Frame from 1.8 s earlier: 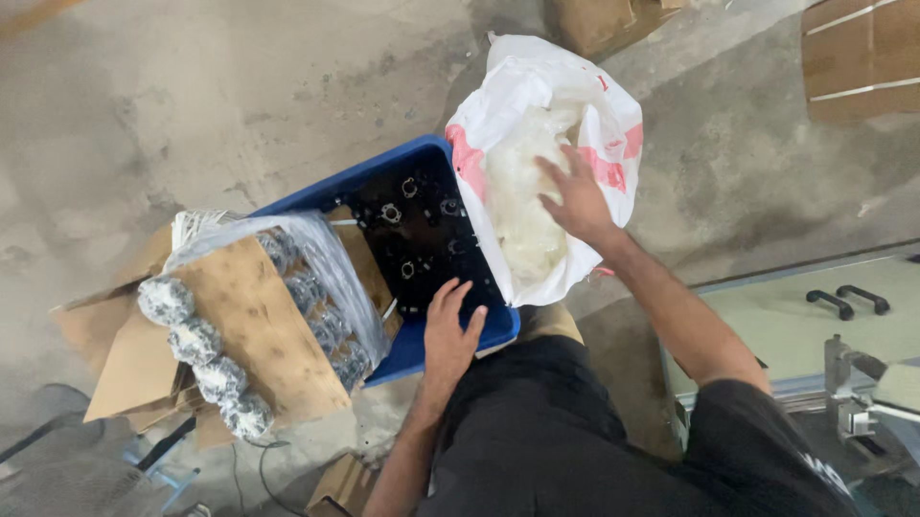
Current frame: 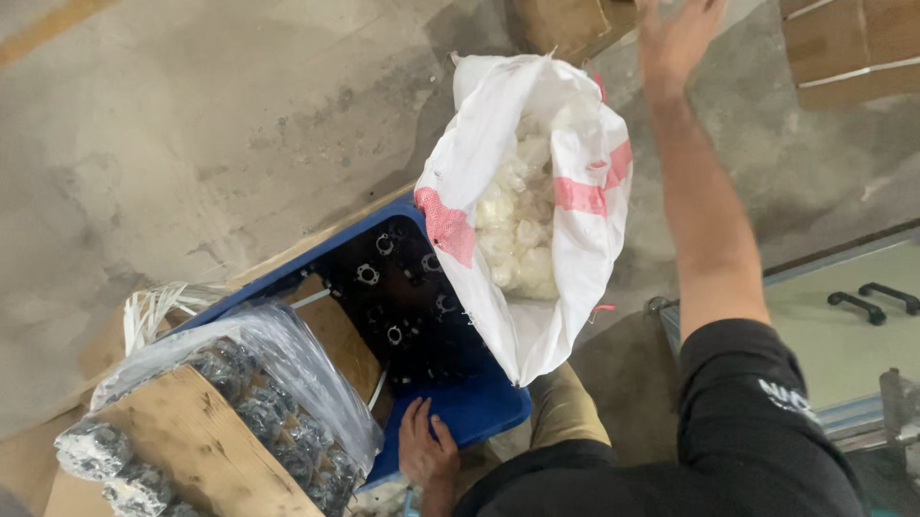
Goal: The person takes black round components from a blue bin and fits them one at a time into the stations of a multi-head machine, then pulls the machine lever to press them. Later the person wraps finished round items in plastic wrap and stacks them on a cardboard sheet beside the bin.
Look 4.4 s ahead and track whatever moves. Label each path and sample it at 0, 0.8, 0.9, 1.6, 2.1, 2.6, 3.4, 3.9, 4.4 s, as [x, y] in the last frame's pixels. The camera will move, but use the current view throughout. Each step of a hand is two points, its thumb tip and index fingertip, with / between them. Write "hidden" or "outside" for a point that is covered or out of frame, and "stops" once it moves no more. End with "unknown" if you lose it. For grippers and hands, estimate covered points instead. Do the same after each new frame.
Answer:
white woven sack with red stripes: [526, 208] [595, 218] [585, 214] [598, 214] [585, 206] [601, 192] [591, 189] [589, 202] [600, 182]
left hand: [434, 413]/[427, 395] [486, 91]/[484, 91] [501, 57]/[486, 48] [547, 39]/[533, 24] [515, 32]/[512, 21] [487, 51]/[496, 34] [482, 85]/[488, 64] [506, 18]/[484, 33] [477, 77]/[463, 83]
right hand: [620, 25]/outside [778, 246]/[784, 242] [759, 250]/[768, 244] [841, 256]/[853, 256] [526, 281]/[499, 244] [660, 117]/[654, 88] [573, 117]/[571, 82] [618, 192]/[627, 152] [693, 170]/[705, 157]

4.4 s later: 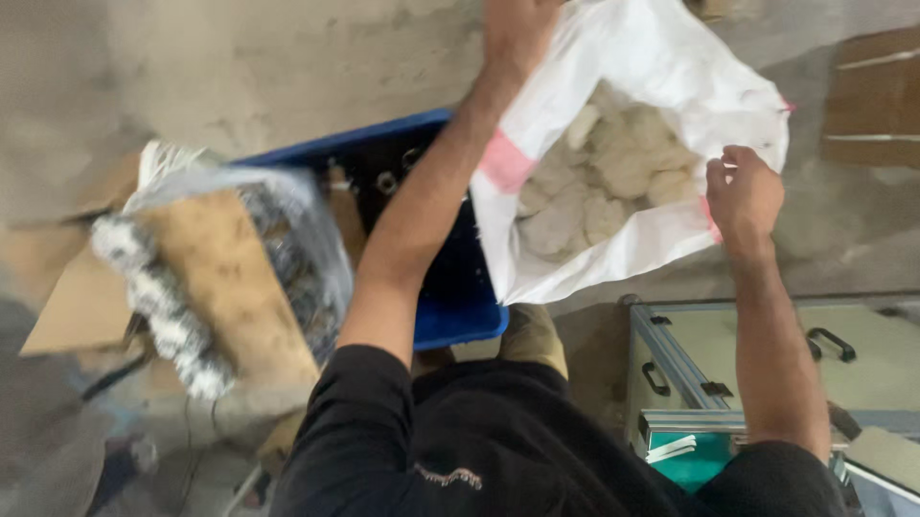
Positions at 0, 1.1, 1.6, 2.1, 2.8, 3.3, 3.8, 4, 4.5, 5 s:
white woven sack with red stripes: [625, 151] [604, 153] stops
black round component: hidden hidden hidden [403, 177] [468, 324] [560, 505] outside outside outside outside
black round component: hidden hidden hidden [414, 233] [401, 246] [434, 257] [664, 477] outside outside outside
left hand: [557, 10]/[542, 13] [422, 261]/[404, 248] [375, 187]/[347, 177] [426, 222]/[398, 212] [440, 232]/[417, 225] [432, 225]/[454, 221] [659, 450]/[674, 445] [692, 512]/[703, 490] outside/[688, 501] outside
right hand: [708, 161]/[722, 154] [389, 213]/[395, 191] [401, 200]/[406, 190] [411, 167]/[446, 120] [487, 317]/[481, 285] [568, 482]/[559, 469] outside outside outside outside

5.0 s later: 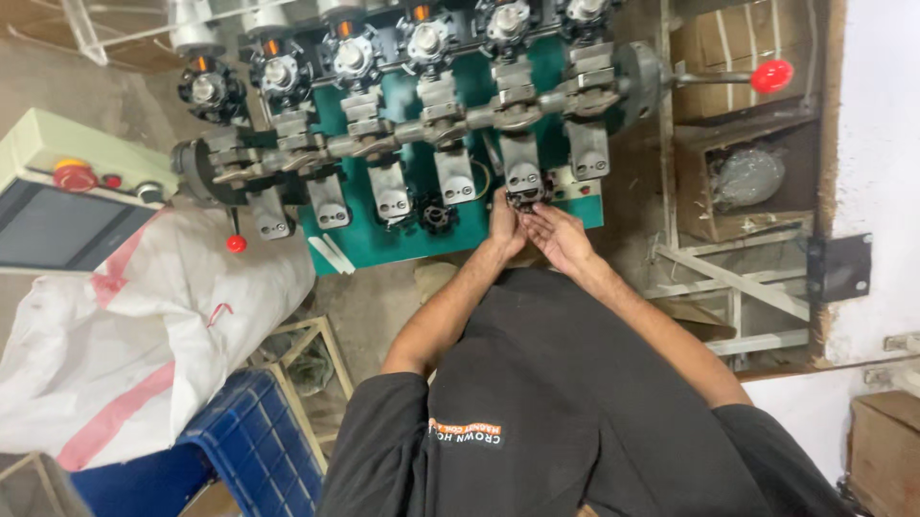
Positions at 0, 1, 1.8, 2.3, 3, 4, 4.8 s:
black round component: [436, 217] [436, 217] [436, 217] [436, 217] [426, 212] [466, 186] [459, 185]
black round component: [398, 213] [398, 213] [398, 213] [398, 213] [398, 213] [398, 213] [422, 217]
black round component: [526, 191] [578, 168] stops
black round component: hidden [424, 202] [518, 180] stops
left hand: [503, 174]/[536, 176] [457, 215]/[457, 181] [485, 152]/[520, 148] [497, 148]/[541, 146] [444, 202]/[425, 197] [453, 151]/[493, 151] [429, 225]/[414, 199]
right hand: [540, 208]/[535, 208] [536, 226]/[529, 225] [529, 189]/[520, 185] [533, 191]/[524, 184] [459, 227]/[454, 227] [484, 201]/[479, 198] [424, 216]/[425, 226]

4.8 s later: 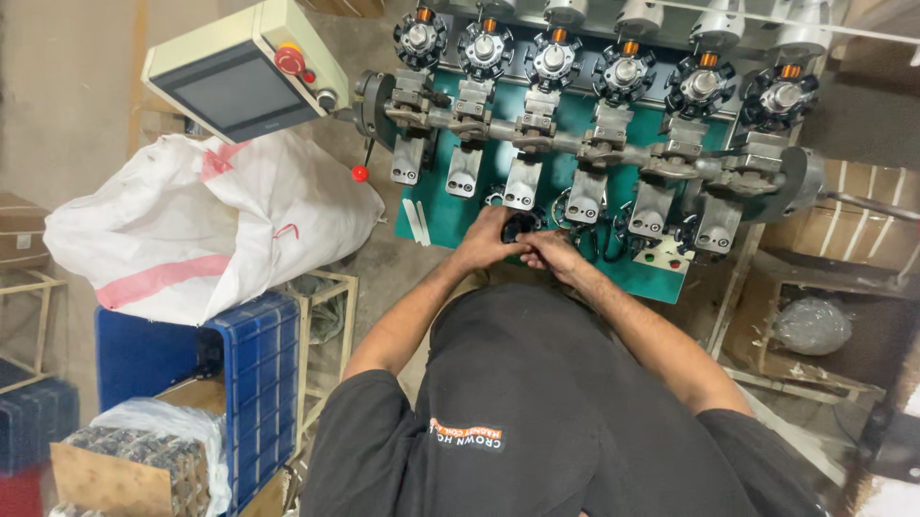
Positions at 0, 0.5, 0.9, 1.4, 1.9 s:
black round component: [520, 228] [526, 204] [526, 212] stops
black round component: [496, 203] [496, 203] [496, 203] [496, 203] [467, 211]
left hand: [521, 238]/[517, 210] [516, 171]/[553, 185] [512, 177]/[534, 186] [546, 241]/[554, 207] [450, 180]/[482, 197]
right hand: [518, 229]/[514, 238] [526, 224]/[523, 223] [532, 263]/[525, 252] [563, 266]/[561, 256] [484, 229]/[483, 230]

